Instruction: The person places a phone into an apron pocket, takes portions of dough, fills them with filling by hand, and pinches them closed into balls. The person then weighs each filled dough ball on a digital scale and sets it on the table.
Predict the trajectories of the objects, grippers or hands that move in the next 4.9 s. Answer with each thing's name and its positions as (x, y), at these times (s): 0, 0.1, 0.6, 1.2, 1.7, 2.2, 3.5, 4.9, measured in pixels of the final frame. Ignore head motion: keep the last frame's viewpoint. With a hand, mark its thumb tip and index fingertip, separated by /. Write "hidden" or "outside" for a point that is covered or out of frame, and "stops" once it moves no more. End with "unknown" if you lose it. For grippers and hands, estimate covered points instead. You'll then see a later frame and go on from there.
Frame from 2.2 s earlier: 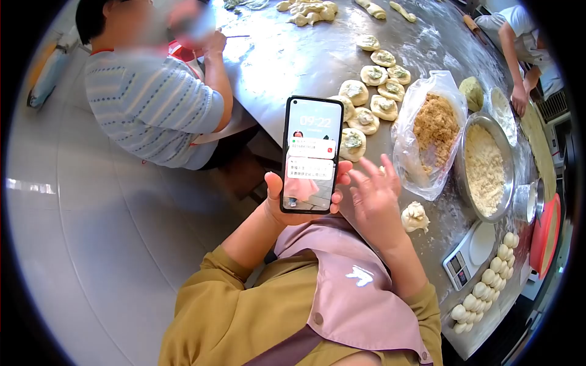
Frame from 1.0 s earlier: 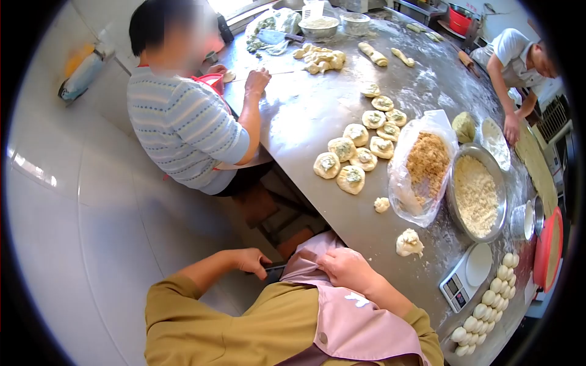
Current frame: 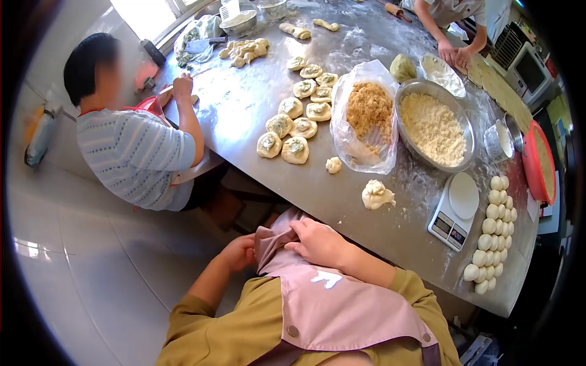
filled dough portion: (269, 145) (269, 145) (269, 145) (274, 144) (308, 117) (344, 121) (354, 119) (359, 121)
left hand: (259, 240)/(270, 236) (253, 232)/(264, 232) (248, 208)/(239, 197) (280, 145)/(265, 137) (304, 106)/(316, 106) (343, 107)/(350, 108) (356, 115)/(360, 112) (368, 121)/(370, 118)
right hand: (290, 247)/(294, 227) (281, 246)/(284, 225) (305, 237)/(306, 222) (375, 140)/(379, 127) (365, 129)/(366, 120) (372, 126)/(374, 115) (372, 121)/(373, 106) (344, 135)/(364, 100)

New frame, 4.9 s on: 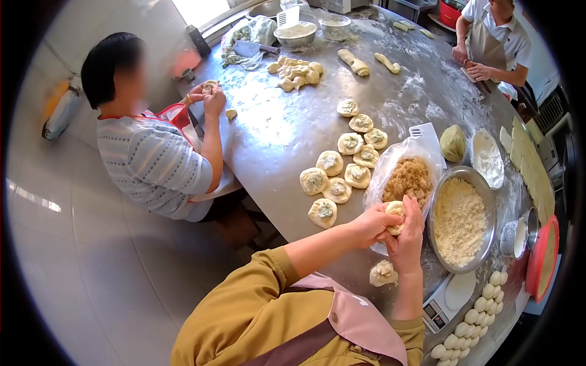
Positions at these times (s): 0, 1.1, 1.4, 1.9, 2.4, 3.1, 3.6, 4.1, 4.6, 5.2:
filled dough portion: (395, 217) (431, 228) (449, 226) (452, 229) (453, 227) (452, 226) (449, 225) (452, 243) (454, 244) (480, 227)
left hand: (403, 218)/(406, 214) (445, 216)/(448, 214) (462, 218)/(466, 217) (461, 214)/(465, 219) (462, 218)/(465, 218) (466, 219)/(467, 218) (462, 217)/(465, 218) (464, 244)/(467, 239) (467, 246)/(471, 247) (489, 229)/(491, 229)
right hand: (375, 232)/(408, 199) (458, 244)/(458, 248) (441, 249)/(444, 252) (470, 234)/(471, 233) (465, 231)/(469, 220) (467, 232)/(469, 228) (475, 234)/(485, 226) (457, 257)/(474, 238) (470, 254)/(474, 246) (499, 238)/(495, 228)

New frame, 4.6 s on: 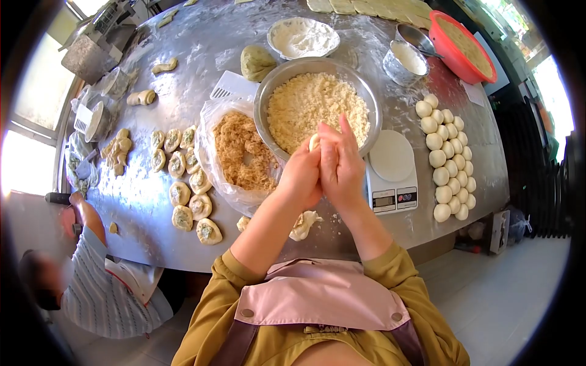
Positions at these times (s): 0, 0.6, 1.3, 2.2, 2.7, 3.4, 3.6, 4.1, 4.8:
filled dough portion: (317, 145) (332, 101) (333, 141) (402, 157) (402, 157) (387, 164) (326, 195) (293, 217) (307, 212)
left hand: (324, 137)/(334, 131) (336, 95)/(343, 91) (309, 136)/(346, 115) (280, 163)/(322, 144) (264, 158)/(309, 144) (302, 165)/(324, 165) (304, 171)/(334, 175) (280, 202)/(301, 203) (308, 208)/(314, 197)
right hand: (328, 144)/(325, 132) (353, 92)/(341, 87) (322, 132)/(317, 125) (438, 159)/(446, 143) (414, 151)/(426, 135) (374, 163)/(388, 152) (320, 202)/(334, 173) (315, 223)/(313, 213) (345, 211)/(344, 208)

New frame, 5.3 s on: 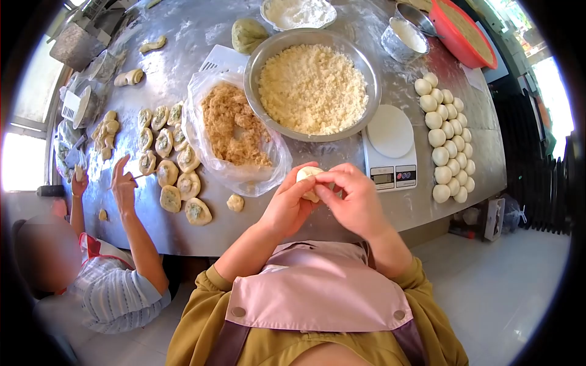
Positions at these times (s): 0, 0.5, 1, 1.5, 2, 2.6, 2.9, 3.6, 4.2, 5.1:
filled dough portion: (309, 182) (324, 175) (333, 167) (330, 178) (332, 189) (333, 189) (334, 186) (319, 183) (303, 185) (311, 175)
left hand: (308, 177)/(316, 163) (302, 166)/(330, 158) (315, 177)/(329, 151) (304, 178)/(327, 163) (298, 186)/(330, 155) (303, 174)/(335, 162) (312, 187)/(328, 161) (304, 176)/(329, 164) (279, 177)/(310, 158) (319, 191)/(300, 147)
right hand: (319, 192)/(320, 178) (329, 157)/(322, 155) (331, 156)/(317, 153) (355, 148)/(326, 158) (344, 163)/(320, 143) (350, 157)/(325, 129) (338, 166)/(312, 161) (338, 150)/(308, 156) (324, 161)/(295, 159) (332, 150)/(293, 161)

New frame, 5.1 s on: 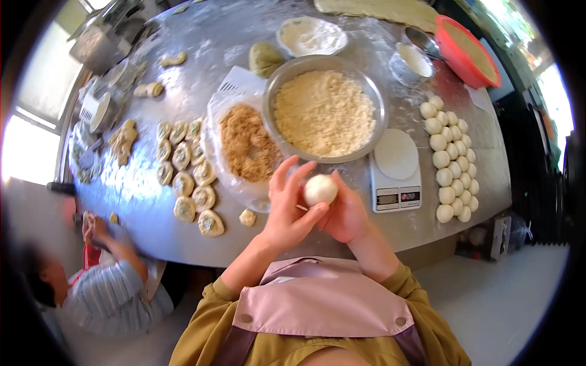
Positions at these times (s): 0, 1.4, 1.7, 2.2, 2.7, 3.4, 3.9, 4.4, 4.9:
filled dough portion: (320, 190) (446, 101) stops
filled dough portion: (211, 223) (211, 223) (211, 223) (211, 223) (216, 221) (235, 184) (246, 167) (229, 176) (250, 169)
left hand: (328, 208)/(312, 167) (305, 179)/(298, 167) (277, 209)/(271, 190) (209, 225)/(192, 216) (218, 224)/(205, 222) (229, 180)/(234, 169) (237, 161)/(243, 152) (222, 171)/(226, 159) (247, 161)/(251, 151)
right hand: (340, 171)/(304, 180) (448, 88)/(450, 95) (468, 101)/(460, 98) (335, 210)/(335, 197) (254, 174)/(245, 163) (248, 159)/(250, 152) (254, 168)/(247, 153) (235, 159)/(225, 147) (326, 95)/(326, 88)

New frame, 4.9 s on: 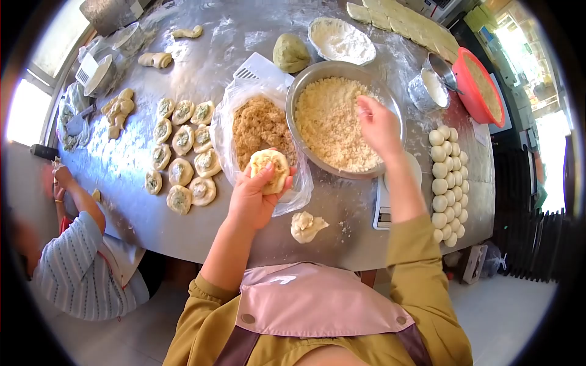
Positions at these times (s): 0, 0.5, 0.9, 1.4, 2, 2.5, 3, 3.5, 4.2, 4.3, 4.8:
filled dough portion: (268, 171) (320, 144) (325, 142) (342, 136) (338, 130) (331, 131) (351, 134) (350, 130) (354, 131) (353, 133) (420, 173)
left hand: (270, 164)/(273, 153) (324, 136)/(326, 129) (328, 134)/(329, 127) (331, 117)/(343, 119) (333, 115)/(338, 111) (335, 120)/(333, 113) (354, 131)/(355, 120) (357, 124)/(362, 120) (361, 128)/(365, 119) (356, 131)/(361, 125) (375, 150)/(391, 153)
right hand: (358, 109)/(358, 101) (339, 127)/(341, 119) (339, 161)/(341, 156) (365, 126)/(366, 120) (363, 115)/(361, 105) (349, 134)/(350, 118) (344, 153)/(355, 115) (367, 124)/(360, 117) (370, 130)/(365, 115) (363, 136)/(368, 117) (408, 169)/(426, 165)

